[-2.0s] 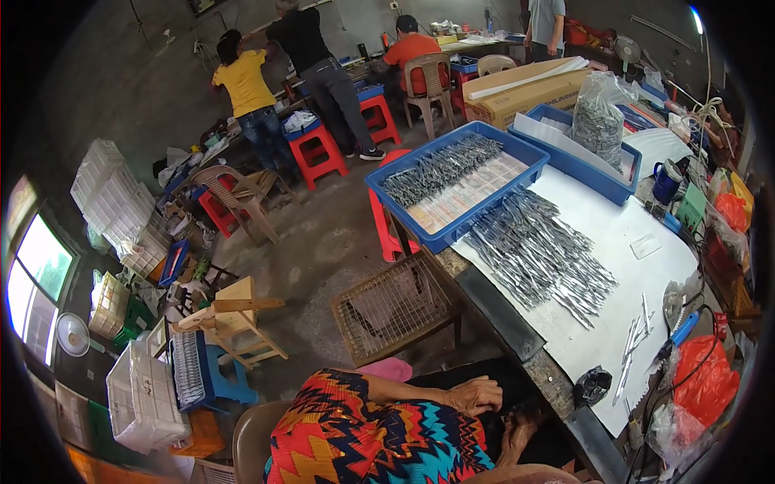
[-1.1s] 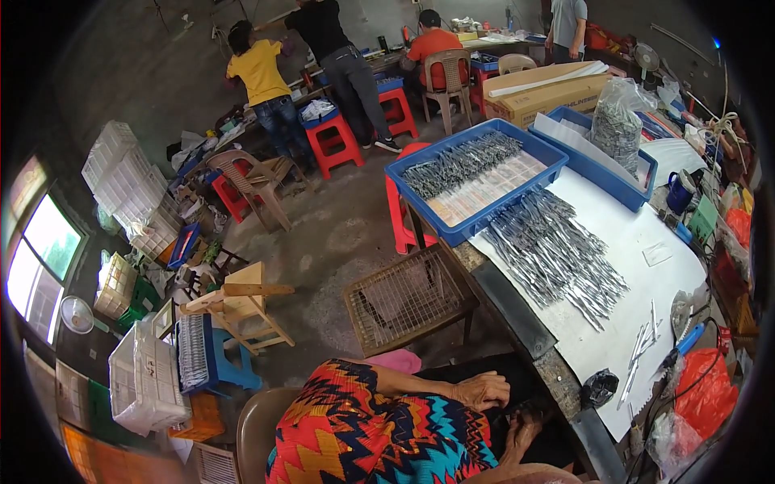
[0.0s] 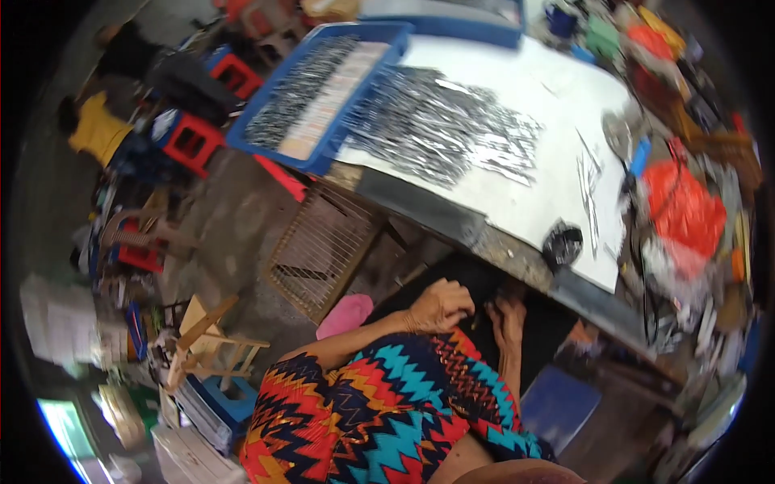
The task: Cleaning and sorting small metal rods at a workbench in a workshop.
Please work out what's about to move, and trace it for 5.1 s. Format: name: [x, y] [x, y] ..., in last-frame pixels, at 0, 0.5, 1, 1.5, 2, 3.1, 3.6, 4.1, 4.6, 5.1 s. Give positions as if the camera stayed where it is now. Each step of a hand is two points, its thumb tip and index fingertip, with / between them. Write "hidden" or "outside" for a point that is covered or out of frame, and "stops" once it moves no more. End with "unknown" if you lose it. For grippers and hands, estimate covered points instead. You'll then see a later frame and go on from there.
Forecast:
thin metal rod: hidden hidden hidden hidden hidden [591, 165] [584, 182] [574, 203] [560, 229] [557, 224]
left hand: [462, 316]/[467, 314] [472, 319]/[478, 315] [497, 199]/[504, 194] [499, 163]/[507, 158] [498, 164]/[504, 161] [583, 150]/[594, 145] [588, 150]/[585, 145] [588, 157]/[590, 151] [557, 223]/[562, 214] [554, 227]/[560, 216]
right hand: [499, 300]/[502, 288] [499, 311]/[497, 306] [534, 308]/[534, 302] [580, 282]/[579, 277] [583, 264]/[586, 262] [576, 270]/[582, 266] [575, 269]/[581, 266] [578, 269]/[583, 264] [577, 252]/[591, 247] [578, 255]/[588, 237]

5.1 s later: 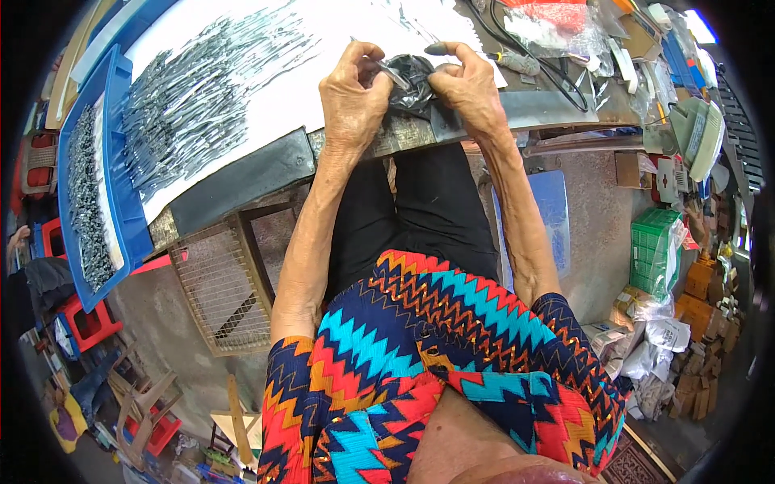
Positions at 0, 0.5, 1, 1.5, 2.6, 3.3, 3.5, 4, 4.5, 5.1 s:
thin metal rod: [384, 68] [389, 75] [393, 76] [393, 76] [367, 81] [383, 79] [378, 76] [367, 85] stops
left hand: [383, 73]/[381, 58] [389, 74]/[387, 62] [389, 77]/[388, 64] [386, 76]/[387, 63] [372, 88]/[372, 77] [377, 81]/[373, 73] [369, 78]/[368, 68] [359, 85]/[364, 72] [383, 92]/[376, 87] [374, 95]/[366, 71]
right hand: [435, 79]/[431, 55] [443, 72]/[432, 44] [441, 63]/[427, 41] [444, 71]/[433, 52] [407, 103]/[406, 86] [421, 92]/[421, 77] [419, 88]/[420, 72] [417, 85]/[417, 71] stops

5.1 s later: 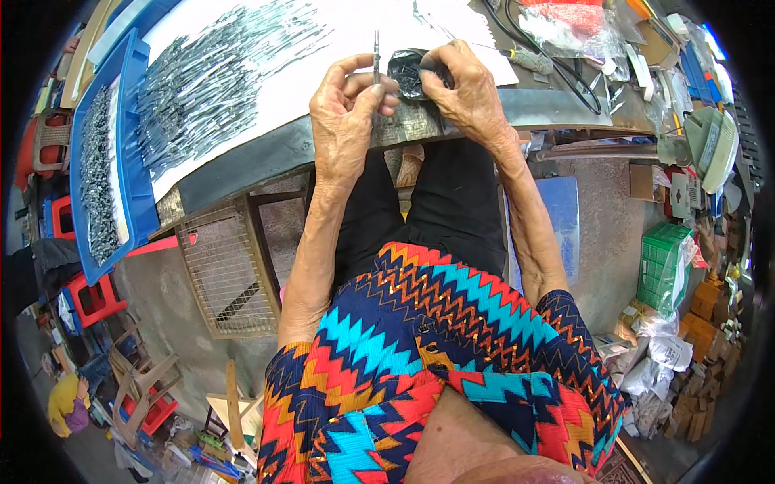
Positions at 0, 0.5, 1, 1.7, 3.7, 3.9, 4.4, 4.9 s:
thin metal rod: [377, 75] [373, 61] [387, 74] [431, 105] [409, 113] [376, 88] hidden hidden
left hand: [380, 84]/[374, 61] [400, 68]/[397, 56] [404, 76]/[416, 67] [419, 107]/[430, 110] [400, 114]/[416, 114] [371, 98]/[380, 95] [331, 87]/[335, 77] [306, 67]/[314, 57]
right hand: [428, 73]/[431, 62] [423, 83]/[425, 69] [422, 78]/[419, 73] [453, 65]/[443, 58] [444, 77]/[441, 70] [436, 81]/[433, 71] [419, 75]/[421, 64] [421, 72]/[425, 64]

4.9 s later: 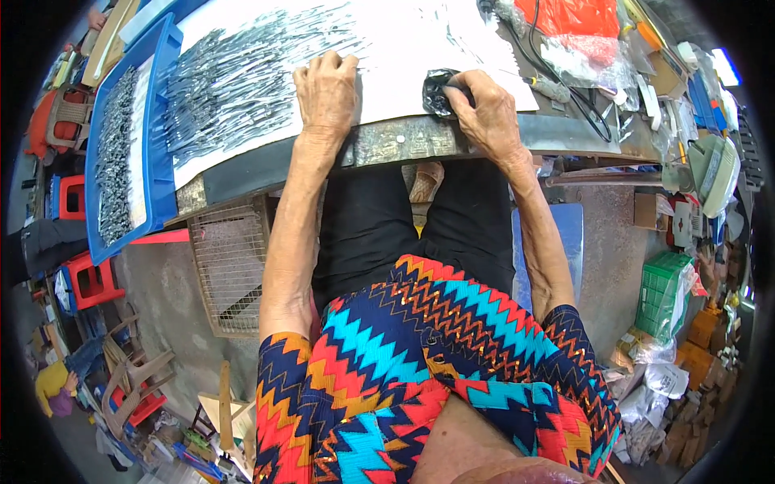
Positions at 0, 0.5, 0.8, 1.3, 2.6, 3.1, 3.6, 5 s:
thin metal rod: hidden hidden hidden [444, 36] [464, 113] [465, 132] [464, 140] hidden
left hand: [343, 75]/[352, 67] [355, 69]/[366, 54] [400, 48]/[410, 38] [428, 38]/[442, 29] [454, 120]/[465, 115] [454, 139]/[464, 134] [455, 144]/[462, 144] [353, 71]/[362, 59]
right hand: [453, 92]/[457, 85] [468, 83]/[463, 85] [488, 82]/[478, 83] [491, 99]/[486, 93] [496, 98]/[486, 94] [498, 104]/[485, 98] [484, 117]/[476, 112] [449, 97]/[453, 88]

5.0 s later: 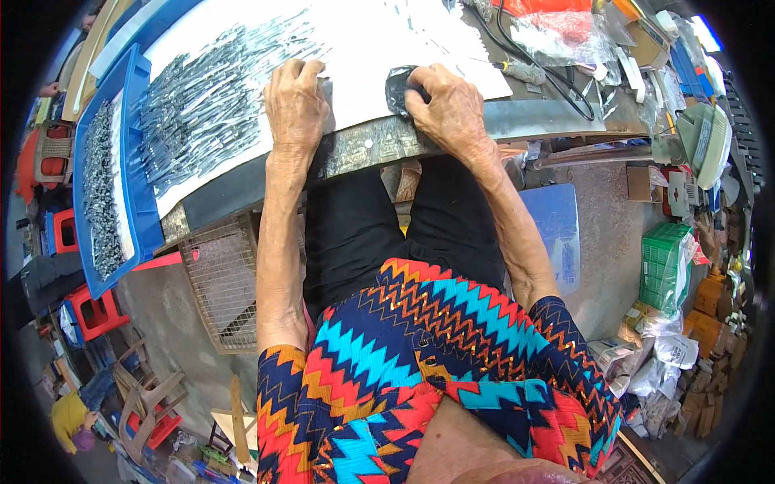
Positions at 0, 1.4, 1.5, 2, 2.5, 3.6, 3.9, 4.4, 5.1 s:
thin metal rod: hidden [381, 11] [385, 17] [386, 34] [414, 112] [418, 141] [375, 132] hidden hidden
left hand: [314, 80]/[321, 67] [377, 39]/[375, 32] [378, 44]/[373, 39] [376, 49]/[374, 51] [414, 132]/[423, 133] [412, 151]/[426, 161] [382, 138]/[387, 134] [304, 106]/[302, 98] [297, 96]/[306, 85]
right hand: [414, 94]/[417, 84] [428, 94]/[430, 95] [432, 93]/[433, 95] [439, 89]/[440, 82] [451, 82]/[439, 75] [434, 118]/[428, 118] [427, 90]/[426, 84] [412, 90]/[415, 81] [417, 94]/[421, 87]

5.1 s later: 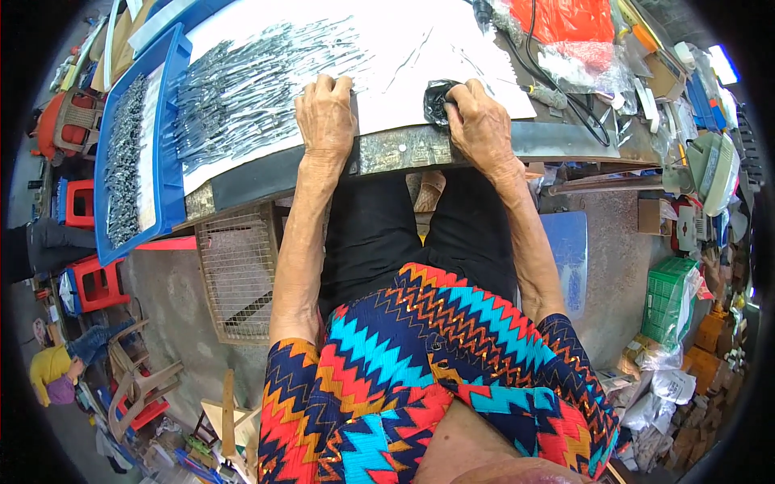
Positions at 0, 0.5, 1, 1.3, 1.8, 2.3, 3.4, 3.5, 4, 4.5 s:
thin metal rod: [400, 69] [400, 69] [411, 58] [401, 62] [426, 117] [445, 130] [450, 143] [448, 143] [450, 148] [453, 150]
left hand: [337, 95]/[346, 85] [348, 80]/[355, 68] [393, 71]/[394, 56] [383, 72]/[384, 49] [426, 132]/[432, 118] [438, 145]/[452, 139] [441, 157]/[454, 155] [440, 158]/[453, 156] [439, 162]/[454, 162] [447, 158]/[449, 151]
right hand: [450, 106]/[454, 100] [457, 96]/[461, 92] [462, 95]/[463, 81] [462, 100]/[466, 83] [467, 102]/[458, 90] [474, 100]/[461, 93] [466, 115]/[457, 118] [465, 117]/[458, 119] [465, 123]/[460, 127] [466, 135]/[458, 132]

